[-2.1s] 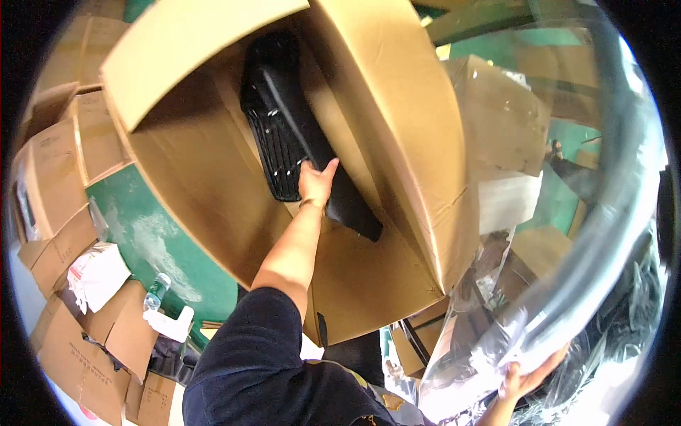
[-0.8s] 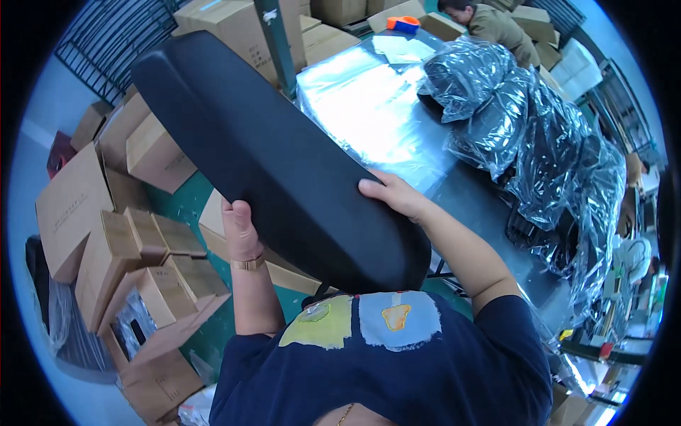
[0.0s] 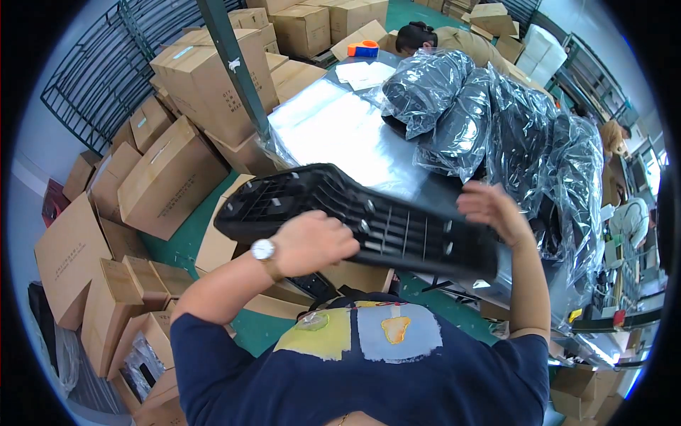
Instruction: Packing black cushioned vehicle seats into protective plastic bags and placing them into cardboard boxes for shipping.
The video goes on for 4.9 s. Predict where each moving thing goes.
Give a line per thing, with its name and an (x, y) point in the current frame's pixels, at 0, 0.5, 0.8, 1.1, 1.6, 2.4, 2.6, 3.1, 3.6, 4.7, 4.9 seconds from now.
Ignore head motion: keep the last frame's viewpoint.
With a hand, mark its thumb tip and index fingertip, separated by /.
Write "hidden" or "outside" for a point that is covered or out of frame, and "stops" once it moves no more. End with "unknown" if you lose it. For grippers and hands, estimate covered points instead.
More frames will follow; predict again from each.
black cushioned vehicle seat: (356, 222) (408, 235) (435, 254) (439, 251) (435, 253) (405, 198) (398, 193) (380, 178) (380, 178) (363, 181) (355, 189)
clear plastic bag: hidden hidden (337, 135) (337, 135) (345, 139) (271, 160) (272, 210) (314, 244) (303, 209) (315, 118) (331, 139)
left hand: (339, 260)/(340, 251) (431, 259)/(429, 256) (386, 172)/(378, 171) (387, 176)/(382, 179) (367, 174)/(365, 175) (271, 225)/(275, 226) (277, 237)/(274, 241) (344, 249)/(339, 247) (269, 244)/(277, 246) (309, 150)/(300, 149) (311, 169)/(309, 159)
right hand: (493, 191)/(468, 192) (458, 298)/(434, 282) (481, 302)/(463, 288) (481, 284)/(469, 286) (471, 280)/(465, 284) (432, 189)/(431, 195) (440, 197)/(443, 188) (342, 229)/(330, 228) (321, 168)/(325, 172) (356, 103)/(365, 103) (377, 134)/(377, 134)

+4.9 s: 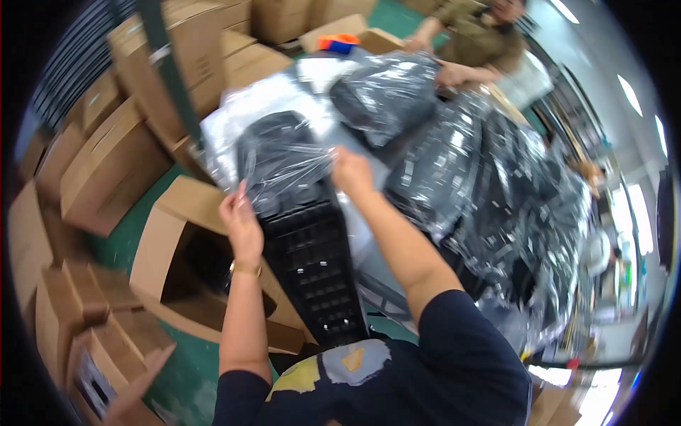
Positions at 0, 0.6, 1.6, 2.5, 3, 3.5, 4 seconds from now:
black cushioned vehicle seat: (300, 229) (307, 235) (335, 184) (392, 113) stops
clear plastic bag: (277, 160) (297, 185) (342, 177) (396, 110) stops
plastic-wrapped black seat: (495, 197) (495, 197) (495, 197) (495, 197) (493, 206) (384, 187) (364, 80)
left hand: (247, 200)/(245, 185) (269, 237)/(264, 215) (371, 327)/(384, 318) (271, 266)/(274, 264) (313, 246)/(324, 212) (339, 197)/(372, 196) (407, 94)/(381, 28)
right hand: (336, 157)/(336, 156) (346, 335)/(345, 316) (352, 291)/(350, 275) (455, 299)/(446, 291) (463, 303)/(462, 289) (456, 321)/(440, 297) (349, 272)/(352, 217)

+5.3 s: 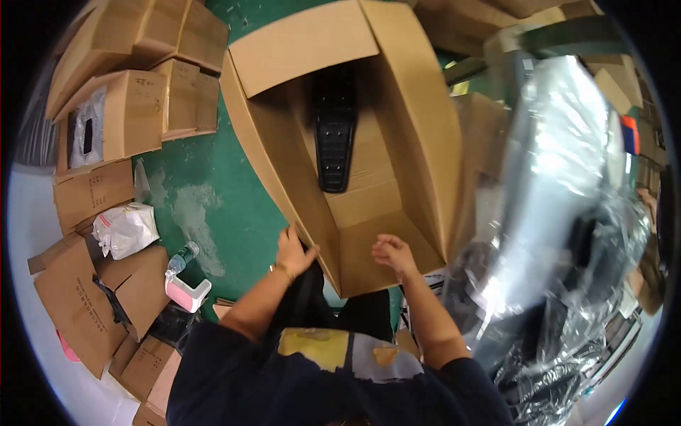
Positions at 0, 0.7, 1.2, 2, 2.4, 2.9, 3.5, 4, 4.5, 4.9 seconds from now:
black cushioned vehicle seat: (335, 130) (339, 133) (370, 209) (487, 274) (536, 233) (489, 247) (481, 283) (475, 320) (455, 328) (460, 326)
large open cardboard box: (340, 154) (336, 162) (360, 137) stops
left hand: (315, 248)/(291, 223) (320, 275)/(314, 256) (309, 211)/(314, 226) (383, 114)/(465, 110) unknown
right hand: (382, 242)/(379, 238) (349, 185)/(347, 172) (437, 308)/(421, 294) (463, 421)/(465, 407) (469, 366)/(472, 345) (492, 382)/(506, 375) (456, 371)/(452, 356) (452, 371)/(451, 360) (435, 380)/(433, 367) (439, 378)/(434, 364)

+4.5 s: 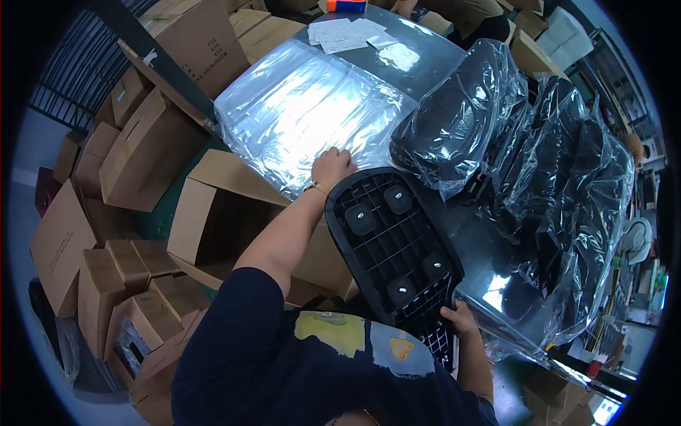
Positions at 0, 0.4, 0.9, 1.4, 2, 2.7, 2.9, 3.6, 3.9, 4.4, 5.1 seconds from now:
black cushioned vehicle seat: (399, 261) (402, 255) (397, 259) (380, 227) (372, 203) (346, 204) (346, 204) (346, 204) (346, 204) (333, 177) (343, 192)
clear plastic bag: (314, 117) (307, 122) (303, 119) (288, 103) (252, 105) (261, 131) (255, 138) (276, 104) (282, 106) (281, 87) (321, 115)
left hand: (354, 166)/(345, 164) (305, 164)/(296, 164) (326, 141)/(327, 151) (264, 125)/(269, 126) (240, 140)/(244, 139) (199, 168)/(209, 166) (196, 173)/(204, 186) (261, 155)/(262, 163) (285, 163)/(287, 177) (289, 131)/(292, 145) (296, 160)/(292, 152)
right hand: (441, 310)/(436, 302) (440, 304)/(432, 299) (439, 305)/(432, 300) (433, 251)/(429, 249) (437, 214)/(443, 194) (327, 133)/(330, 127) (318, 117)/(320, 117) (316, 90)/(333, 92) (336, 117)/(353, 120) (340, 68)/(355, 70) (415, 246)/(424, 230)

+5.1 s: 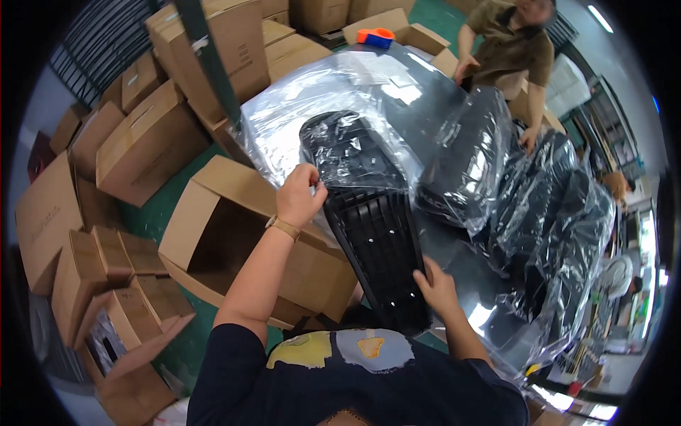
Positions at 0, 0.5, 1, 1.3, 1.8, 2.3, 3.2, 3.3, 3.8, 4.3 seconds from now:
black cushioned vehicle seat: (367, 218) (381, 222) (394, 209) (437, 221) (416, 211) (400, 208) (428, 210) stops
clear plastic bag: (351, 144) (371, 145) (403, 214) (452, 229) (421, 215) (395, 206) (403, 196) stops
plastic-wrapped black seat: (580, 250) (580, 250) (580, 250) (580, 250) (580, 250) (580, 250) (580, 250) (580, 250) (570, 279) (574, 263)
left hand: (320, 182)/(318, 174) (364, 190)/(374, 178) (421, 347)/(428, 348) (424, 376)/(431, 379) (431, 351)/(435, 350) (347, 297)/(353, 278) (350, 252)/(333, 254) (403, 222)/(395, 223) (566, 225)/(559, 249) (552, 225)/(545, 241)
right hand: (417, 274)/(425, 261) (390, 318)/(400, 296) (386, 310)/(389, 295) (393, 327)/(399, 319) (391, 309)/(394, 300) (381, 290)/(388, 278) (473, 334)/(470, 329) (521, 354)/(519, 349) (579, 286)/(571, 279) (573, 298)/(568, 274)

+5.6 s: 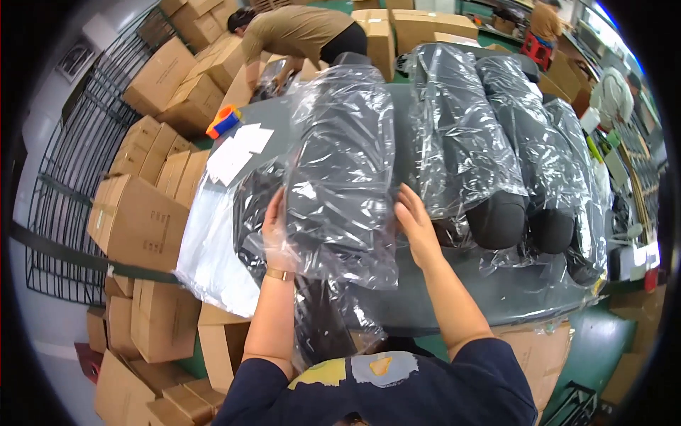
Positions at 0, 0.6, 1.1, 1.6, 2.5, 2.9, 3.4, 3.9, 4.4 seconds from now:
black cushioned vehicle seat: (303, 285) (303, 285) (300, 290) (321, 267) (324, 277) stops
clear plastic bag: (309, 290) (309, 290) (316, 276) (327, 261) (324, 277) stops
plastic-wrapped black seat: (343, 165) (305, 183) (305, 183) (305, 183) (305, 183) (305, 183) (305, 183) (305, 183) hidden
large open cardboard box: (234, 346) (234, 346) (234, 346) (267, 364) (272, 364) (249, 396) (152, 417) (100, 385) (78, 318)
left hand: (289, 199)/(294, 185) (270, 290)/(248, 285) (354, 334)/(345, 320) (310, 372)/(316, 372) (302, 395)/(305, 391) outside outside outside (94, 391)/(92, 386)
right hand: (393, 202)/(402, 183) (386, 265)/(388, 249) (389, 269)/(380, 253) (415, 242)/(413, 219) (391, 382)/(404, 358) (372, 378)/(375, 371) (246, 410)/(239, 396) (107, 373)/(99, 358) (76, 294)/(73, 286)

